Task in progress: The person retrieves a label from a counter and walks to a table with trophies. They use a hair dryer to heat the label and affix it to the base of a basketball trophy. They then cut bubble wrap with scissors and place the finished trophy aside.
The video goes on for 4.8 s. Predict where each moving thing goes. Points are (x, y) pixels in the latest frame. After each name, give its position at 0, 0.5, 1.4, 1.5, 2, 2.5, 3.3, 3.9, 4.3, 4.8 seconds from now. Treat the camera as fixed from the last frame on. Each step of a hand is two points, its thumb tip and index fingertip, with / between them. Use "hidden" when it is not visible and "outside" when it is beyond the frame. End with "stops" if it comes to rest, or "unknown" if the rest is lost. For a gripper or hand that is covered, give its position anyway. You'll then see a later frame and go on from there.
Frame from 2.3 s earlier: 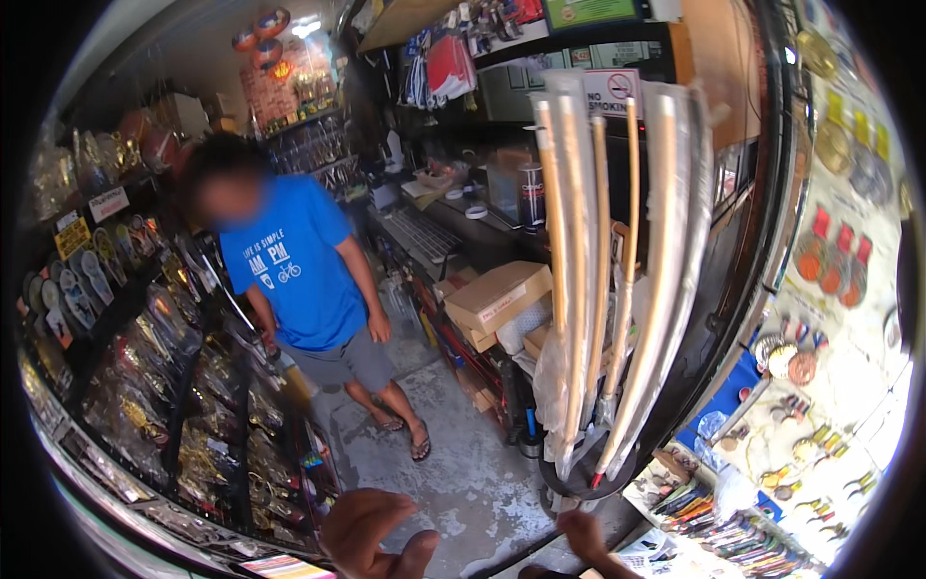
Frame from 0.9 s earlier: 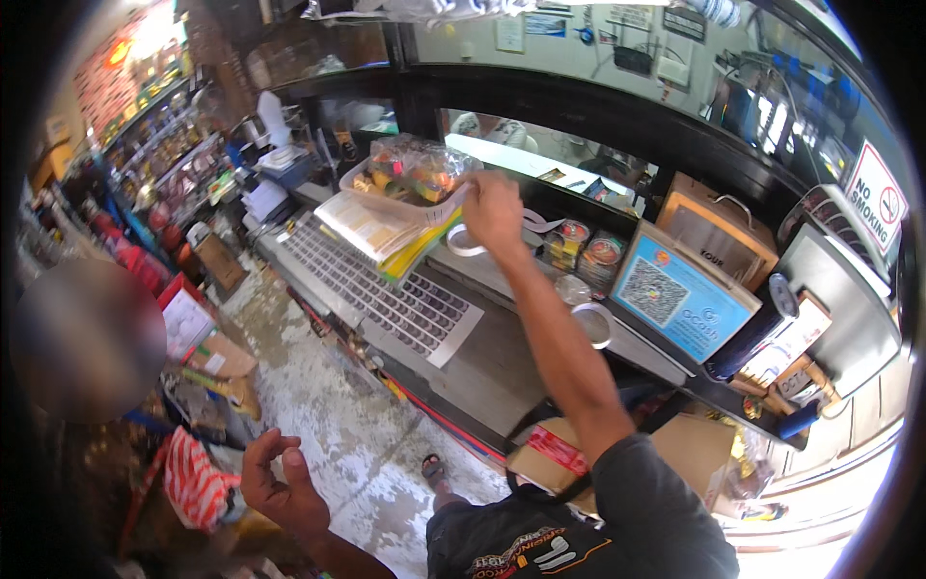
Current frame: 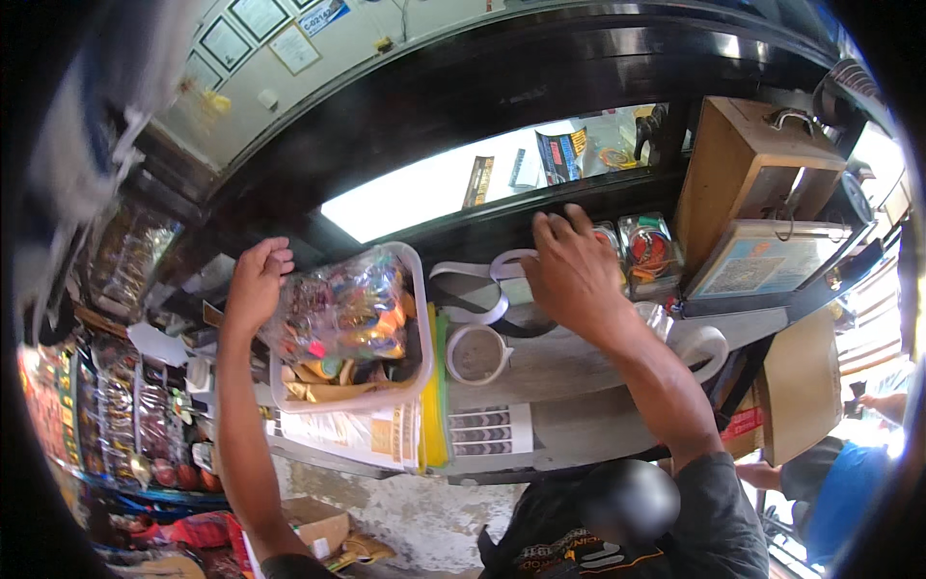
2nd runner-up label: (479, 179) (479, 179) (479, 179) (477, 175) (349, 177) (600, 315) (692, 472) (679, 525) (787, 549) (816, 535)
sliding glass window pane: (485, 174) (485, 174) (485, 174) (485, 174) (485, 174) (485, 174) (528, 132) (484, 144) (475, 147) (466, 150)
left hand: (281, 258)/(287, 249) (283, 228)/(274, 219) (457, 187)/(436, 180) (471, 201)/(445, 190) (341, 244)/(349, 223) (460, 292)/(489, 225) (409, 192)/(424, 159) (349, 227)/(350, 195) (341, 218)/(341, 185) (347, 214)/(340, 184)
right hand: (527, 263)/(531, 228) (478, 300)/(468, 266) (494, 338)/(502, 296) (495, 340)/(504, 298) (498, 331)/(510, 274) (598, 315)/(595, 281) (718, 461)/(736, 429) (698, 522)/(739, 487) (786, 496)/(795, 489) (821, 486)/(837, 456)

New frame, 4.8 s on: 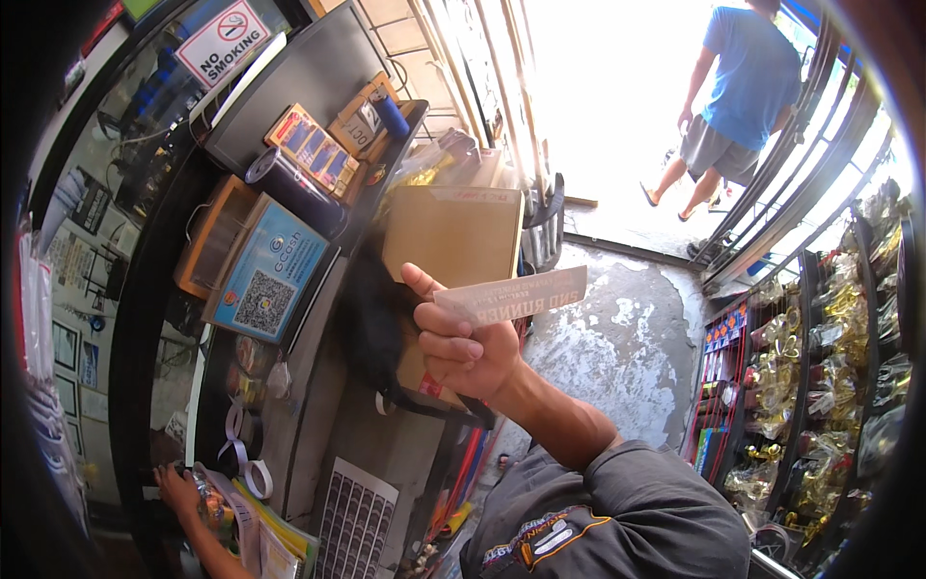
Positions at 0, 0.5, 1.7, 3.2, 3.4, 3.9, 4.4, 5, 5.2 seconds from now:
2nd runner-up label: (511, 297) (518, 281) (335, 339) hidden hidden hidden hidden (601, 53) (585, 51)
left hand: (185, 477)/(169, 465) (195, 482)/(183, 483) (183, 485)/(172, 484) (673, 112)/(662, 99) (663, 90)/(656, 84) (657, 33)/(651, 24) (618, 29)/(616, 28) (594, 45)/(593, 45) (584, 50)/(582, 50)
right hand: (462, 278)/(403, 265) (462, 275)/(419, 267) (319, 324)/(303, 316) (682, 101)/(687, 78) (670, 84)/(672, 65) (659, 34)/(657, 24) (623, 25)/(622, 21) (599, 52)/(597, 44) (586, 56)/(582, 49)

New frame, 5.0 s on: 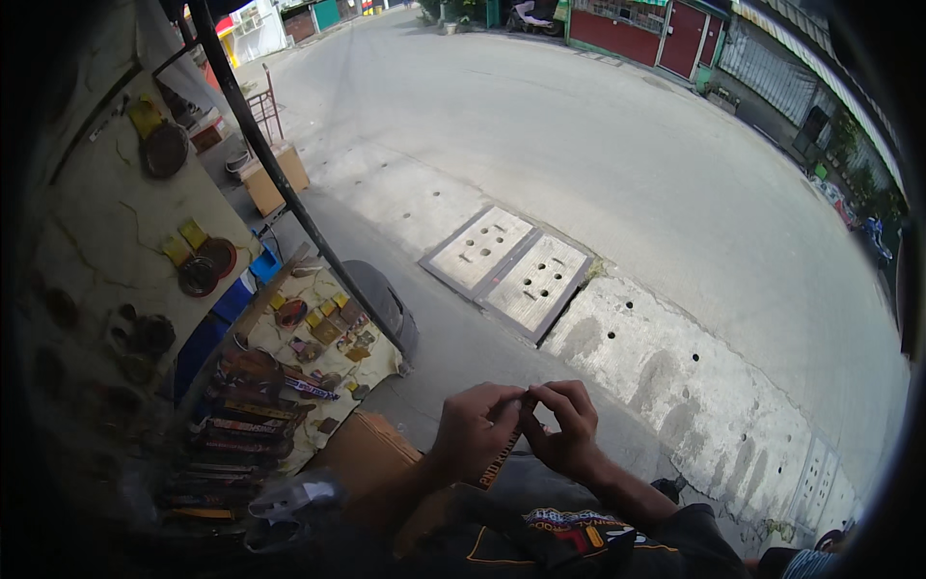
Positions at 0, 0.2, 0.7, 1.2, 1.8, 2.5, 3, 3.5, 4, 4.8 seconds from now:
2nd runner-up label: (501, 456) (525, 334) (408, 239) (321, 219) (251, 237) (183, 392) hidden hidden hidden hidden
flat basketball champion trophy: hidden hidden (149, 318) (149, 318) (149, 318) (153, 371) (120, 439) (123, 463) stops
flat basketball 2nd place trophy: hidden hidden hidden (148, 336) (148, 336) (156, 355) (119, 403) (126, 442) (120, 435) (120, 435)
chess champion trophy: hidden hidden (177, 352) (177, 352) (177, 352) (177, 352) (177, 352) (177, 352) (177, 352) (118, 393)
left hand: (511, 396)/(516, 384) (519, 329)/(519, 322) (391, 229)/(388, 223) (319, 227)/(317, 223) (242, 252)/(241, 253) (152, 371)/(166, 403) (134, 437)/(136, 460) (139, 463)/(141, 483) (147, 471)/(144, 498) (141, 416)/(136, 423)
right hand: (524, 415)/(531, 391) (521, 342)/(524, 316) (401, 231)/(390, 217) (320, 218)/(310, 217) (245, 236)/(238, 240) (158, 355)/(162, 358) (126, 402)/(123, 405) (133, 442)/(129, 445) (129, 430)/(122, 430) (123, 397)/(119, 402)

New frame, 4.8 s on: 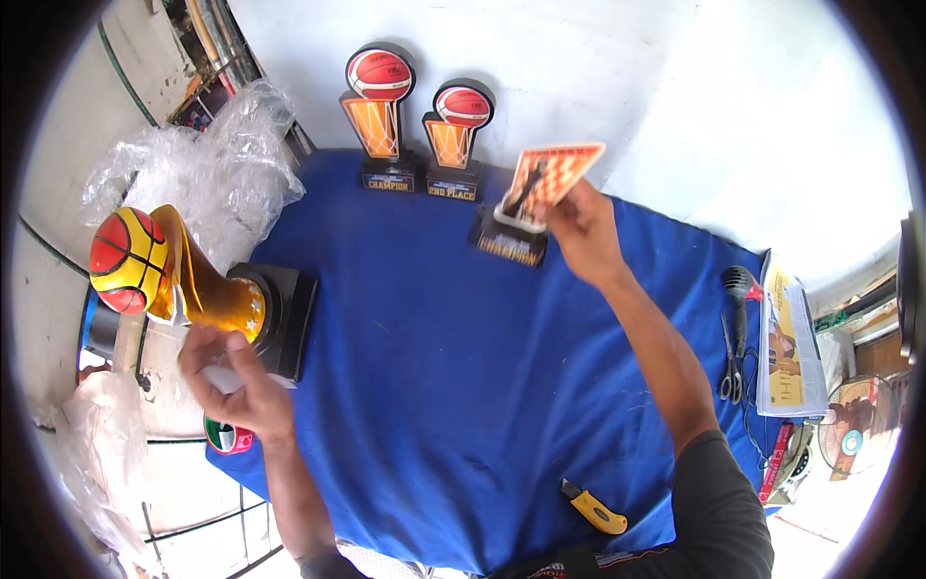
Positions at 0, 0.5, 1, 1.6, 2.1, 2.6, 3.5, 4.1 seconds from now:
2nd runner-up label: hidden hidden hidden (658, 509) (621, 522) outside outside outside
chess champion trophy: (532, 200) (534, 160) stops
large gold basketball trophy: (195, 285) (192, 287) (477, 346) (662, 368) (684, 385) stops
red and black hair dryer: (741, 288) (741, 288) (741, 289) (720, 293) (630, 497) (632, 501) (620, 489) (627, 491)
yellow utility knife: (596, 510) (596, 510) (596, 510) (596, 510) (596, 510) (592, 504) (587, 490) (583, 490)
left hand: (231, 334)/(198, 323) (225, 306)/(199, 275) (511, 368)/(450, 313) (622, 405)/(586, 344) (584, 434)/(566, 380) (575, 514)/(588, 503) (563, 504)/(587, 456) (583, 491)/(578, 442)
right hand: (536, 205)/(531, 183) (565, 195)/(572, 167) (725, 319)/(739, 314) (716, 328)/(724, 312) (652, 493)/(666, 486) (648, 501)/(659, 485) (643, 495)/(653, 490) (648, 498)/(661, 493)

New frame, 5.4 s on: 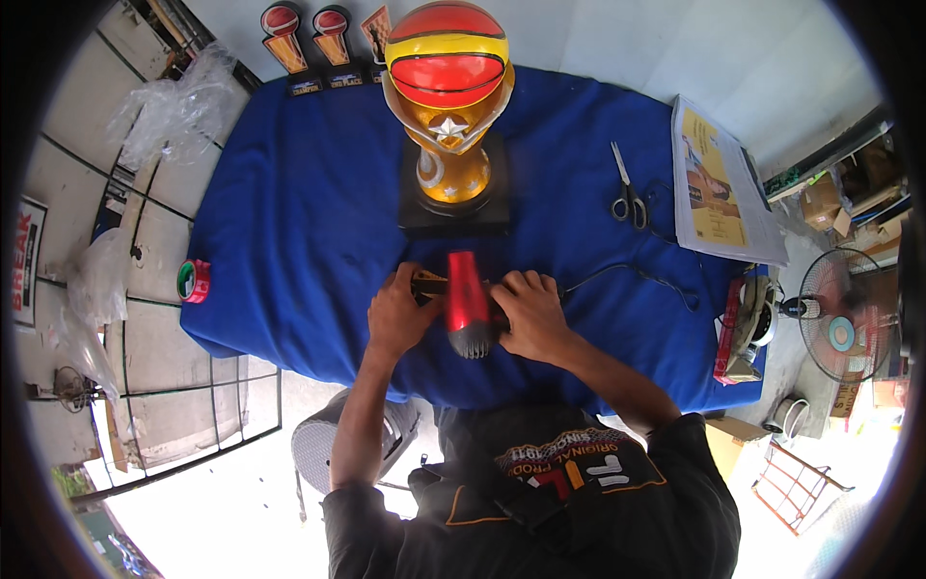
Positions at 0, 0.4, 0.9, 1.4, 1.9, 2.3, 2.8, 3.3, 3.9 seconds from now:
black-handled scissors: (625, 191) (625, 191) (625, 191) (625, 191) (625, 191) (626, 184) (673, 143) (839, 264) hidden
left hand: (441, 301)/(419, 269) (432, 299)/(406, 257) (439, 300)/(427, 272) (462, 322)/(438, 253) (411, 276)/(389, 230) unknown
right hand: (503, 329)/(491, 289) (506, 338)/(492, 301) (505, 339)/(494, 303) (498, 347)/(496, 305) (573, 261)/(583, 245) (622, 199)/(638, 196) (678, 127)/(665, 127) unknown

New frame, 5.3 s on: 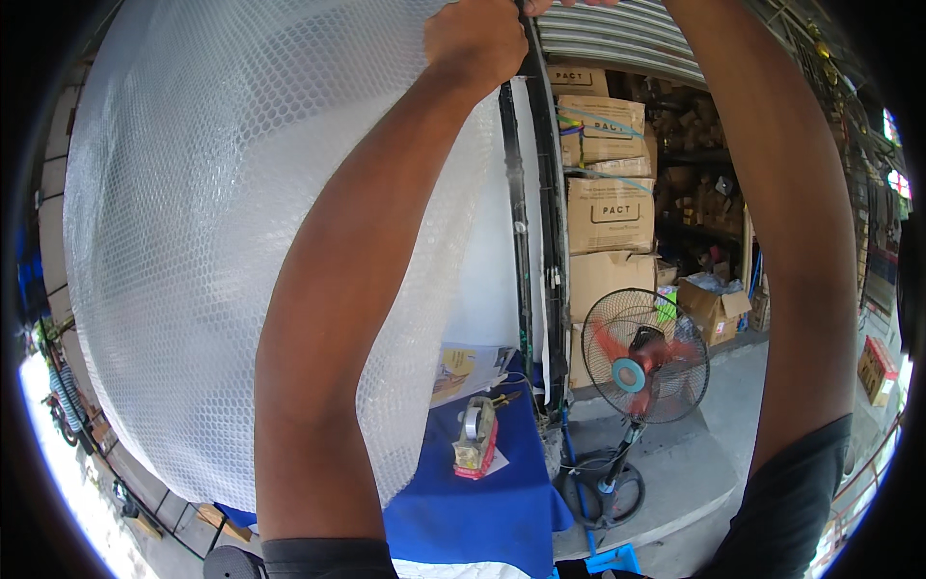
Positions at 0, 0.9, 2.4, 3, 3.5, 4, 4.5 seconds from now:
black-handled scissors: hidden (514, 18) (474, 12) (390, 37) (391, 122) (382, 178) (355, 189)
large bubble wrap sheet: (239, 246) (252, 259) (268, 245) (271, 266) (234, 291) (263, 290) (271, 324)
left hand: (519, 23)/(491, 24) (505, 46)/(493, 59) (523, 117)/(520, 100) (503, 197)/(497, 166) (333, 201)/(288, 200) (321, 202)/(312, 205) (327, 213)/(321, 211)
right hand: (533, 9)/outside (522, 31)/(567, 14) (457, 46)/(501, 31) (376, 73)/(416, 47) (383, 164)/(419, 138) (385, 219)/(417, 193) (351, 227)/(389, 196)

